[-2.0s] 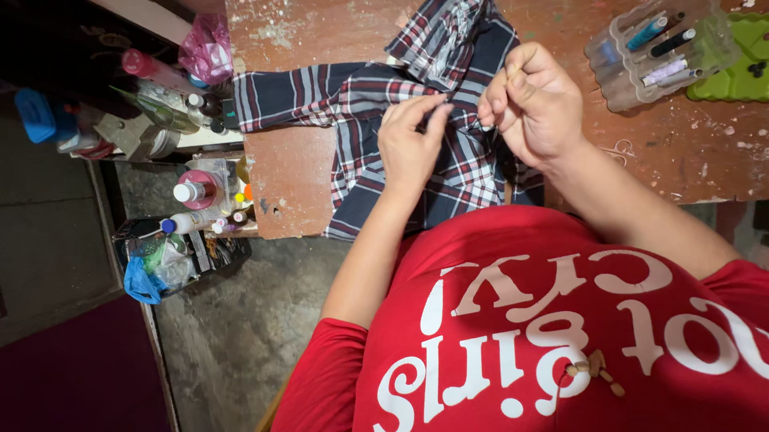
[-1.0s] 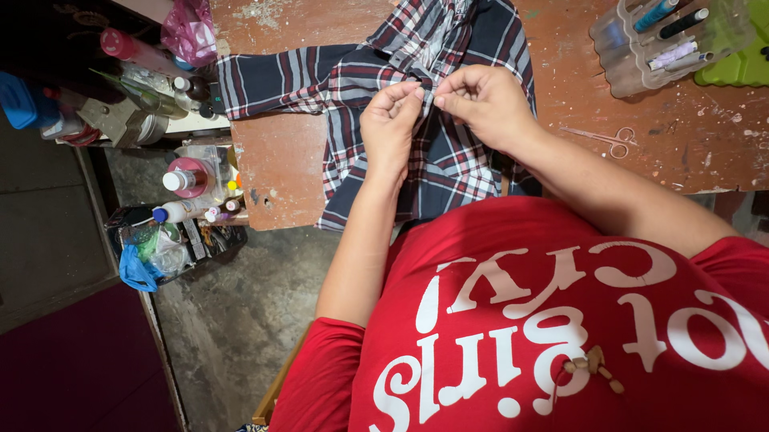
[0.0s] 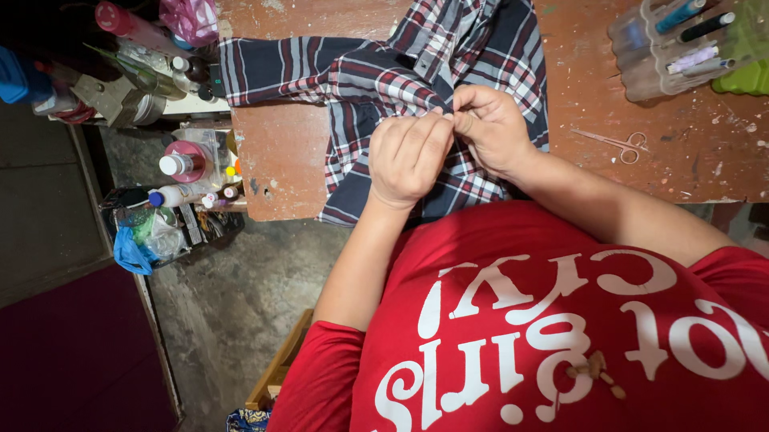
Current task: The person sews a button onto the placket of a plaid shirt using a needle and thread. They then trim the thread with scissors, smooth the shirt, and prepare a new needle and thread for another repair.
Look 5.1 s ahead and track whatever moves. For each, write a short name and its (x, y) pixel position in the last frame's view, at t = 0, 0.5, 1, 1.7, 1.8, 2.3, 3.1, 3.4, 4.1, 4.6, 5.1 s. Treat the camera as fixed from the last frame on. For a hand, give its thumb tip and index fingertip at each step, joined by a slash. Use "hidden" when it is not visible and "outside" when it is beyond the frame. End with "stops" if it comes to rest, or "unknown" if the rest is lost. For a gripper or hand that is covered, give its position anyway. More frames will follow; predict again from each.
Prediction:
sewing needle with thread: (452, 115) (452, 115) (454, 116) (448, 92) (445, 91) (447, 100) (476, 8) (443, 52) (451, 96) stops
left hand: (450, 119)/(445, 113) (450, 119)/(444, 112) (451, 125)/(448, 115) (442, 113)/(440, 103) (443, 114)/(443, 104) (444, 123)/(450, 106) (448, 121)/(448, 113) (445, 128)/(451, 113) (439, 122)/(441, 114) (441, 124)/(444, 117) (430, 118)/(426, 113)
right hand: (454, 117)/(450, 110) (454, 116)/(453, 107) (456, 113)/(460, 104) (463, 86)/(460, 78) (459, 97)/(450, 82) (454, 99)/(454, 95) outside/(477, 14) (444, 51)/(446, 64) (475, 94)/(465, 90) (482, 105)/(466, 94) (483, 96)/(476, 89)

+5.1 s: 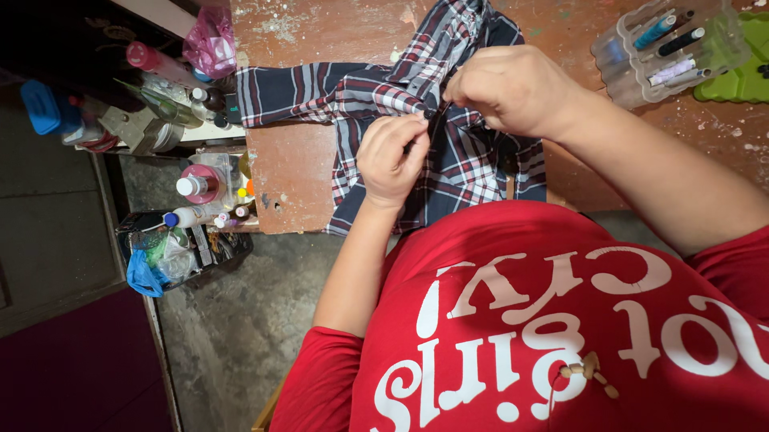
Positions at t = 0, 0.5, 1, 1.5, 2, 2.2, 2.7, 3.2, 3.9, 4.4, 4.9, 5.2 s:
plaid shirt: (430, 110) (427, 110) (424, 111) (424, 113) (425, 113) (424, 114) (433, 137) (435, 129) (433, 132) (441, 111) (455, 106) (453, 111)
sewing needle with thread: (442, 103) (437, 109) (436, 112) (436, 111) (438, 119) (436, 125) (431, 120) (432, 113) (428, 114) (483, 51) (493, 47) (491, 43)
left hand: (424, 127)/(420, 122) (425, 133)/(421, 129) (428, 134)/(422, 131) (428, 134)/(423, 130) (432, 136)/(428, 131) (433, 138)/(429, 131) (428, 126)/(420, 120) (428, 115)/(421, 107) (427, 108)/(422, 95) (439, 103)/(440, 89) (458, 95)/(452, 85) (450, 105)/(449, 91)
right hand: (473, 106)/(465, 99) (463, 102)/(463, 103) (465, 106)/(460, 106) (463, 105)/(464, 105) (459, 127)/(453, 117) (457, 131)/(458, 120) (465, 121)/(456, 115) (443, 108)/(451, 98) (442, 120)/(435, 112) (498, 39)/(501, 38) (506, 35)/(508, 37) (507, 36)/(509, 30)

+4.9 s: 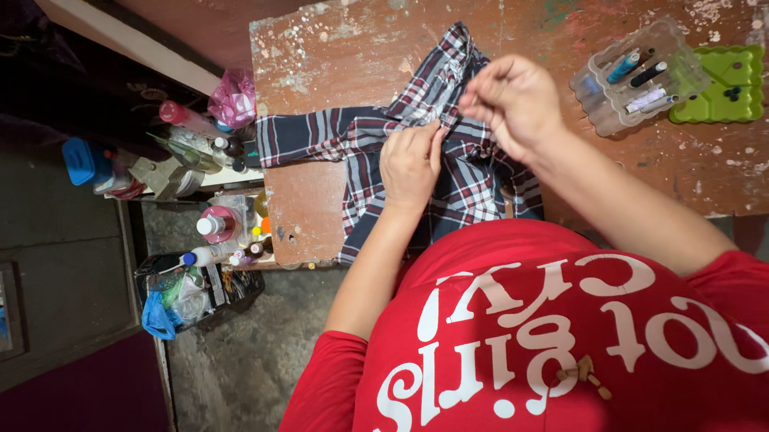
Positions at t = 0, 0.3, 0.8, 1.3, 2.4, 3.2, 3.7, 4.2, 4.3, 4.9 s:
plaid shirt: (442, 138) (442, 143) (433, 141) (427, 139) (427, 144) (428, 146) (427, 146) (427, 146) (424, 147) (426, 152)
sewing needle with thread: (471, 86) (471, 83) (466, 89) (433, 128) (429, 138) (430, 138) (431, 138) (426, 133) (423, 133) (425, 144)
left hand: (445, 128)/(438, 120) (439, 137)/(437, 125) (424, 136)/(430, 135) (415, 136)/(420, 137) (416, 138)/(420, 140) (420, 140)/(424, 142) stops
right hand: (482, 76)/(483, 77) (484, 76)/(485, 71) (475, 84)/(476, 78) (444, 129)/(443, 124) (438, 139)/(435, 134) (439, 140)/(437, 136) (438, 141)/(440, 133) (437, 142)/(435, 126) (431, 143)/(428, 128) (432, 147)/(432, 144)

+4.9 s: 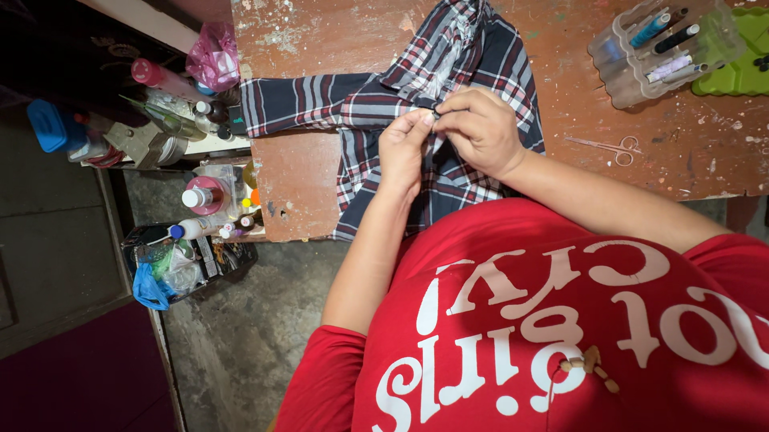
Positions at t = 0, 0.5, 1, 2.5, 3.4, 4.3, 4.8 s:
right hand: (442, 126)/(442, 123) (446, 129)/(450, 118) (447, 115)/(447, 100) (448, 111)/(447, 108) (452, 104)/(443, 105) (444, 109)/(444, 106) (447, 109)/(446, 107)

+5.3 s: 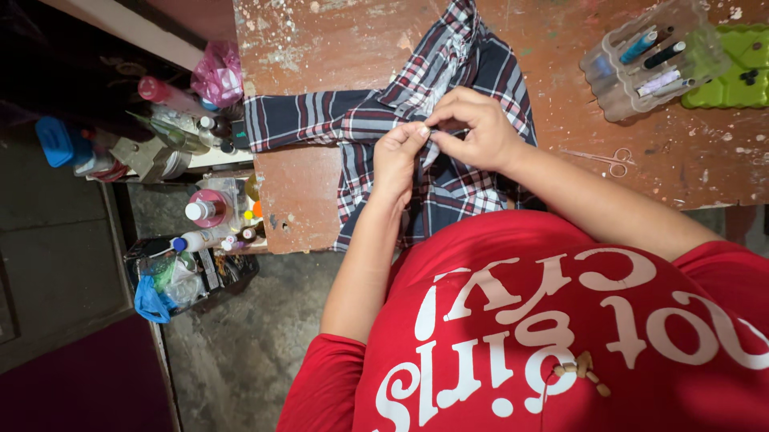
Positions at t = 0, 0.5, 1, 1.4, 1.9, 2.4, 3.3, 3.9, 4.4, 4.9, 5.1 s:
plaid shirt: (428, 142) (426, 138) (426, 133) (426, 133) (427, 134) (428, 133) (428, 130) (451, 147) (461, 142) (457, 148) (435, 146)
sewing needle with thread: (428, 130) (429, 139) (433, 136) (434, 131) (435, 133) (435, 132) (478, 82) (436, 103) (447, 111) (416, 133) (383, 151)
small metal scissors: (604, 158) (604, 158) (604, 158) (604, 158) (604, 158) (604, 158) (604, 158) (604, 158) (595, 170) (570, 169) (554, 155)
left hand: (425, 128)/(430, 126) (419, 124)/(423, 122) (419, 123)/(423, 121) (422, 126)/(425, 120) (423, 126)/(426, 122) (424, 126)/(426, 123) (423, 124)/(427, 121) (451, 113)/(450, 109) (446, 109)/(444, 106) (418, 135)/(416, 133) (385, 151)/(383, 147)
right hand: (438, 136)/(433, 122) (440, 141)/(437, 139) (440, 136)/(446, 126) (444, 128)/(446, 117) (445, 129)/(451, 117) (443, 133)/(449, 118) (488, 70)/(487, 77) (441, 105)/(442, 96) (595, 188)/(606, 152) (577, 186)/(589, 179) (552, 167)/(559, 166)

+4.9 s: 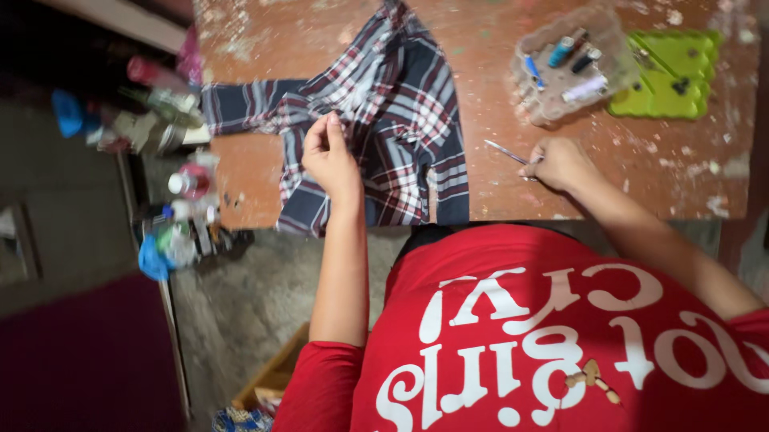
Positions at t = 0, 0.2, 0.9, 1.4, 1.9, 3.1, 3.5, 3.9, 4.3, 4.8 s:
plaid shirt: (367, 132) (349, 129) (312, 128) (304, 126) (307, 124) (403, 126) stops
sewing needle with thread: (333, 116) (305, 132) (267, 135) (265, 132) (265, 132) (545, 150) (558, 144) (560, 125) (553, 106) (555, 100)
small metal scissors: (514, 157) (490, 142) (289, 160) (272, 159) (277, 154) (572, 165) stops
left hand: (333, 118)/(336, 116) (304, 132)/(307, 129) (261, 139)/(265, 133) (258, 136)/(264, 131) (258, 137)/(265, 132) (546, 151)/(546, 150) (557, 149)/(559, 148) (546, 139)/(547, 137) (550, 132)/(549, 129) (543, 115)/(537, 110)
right hand: (525, 175)/(538, 168) (494, 154)/(503, 153) (320, 165)/(321, 174) (312, 157)/(313, 174) (314, 159)/(317, 168) (549, 128)/(523, 138) (568, 129)/(553, 131) (576, 112)/(576, 92) (571, 85)/(592, 45) (566, 90)/(604, 38)

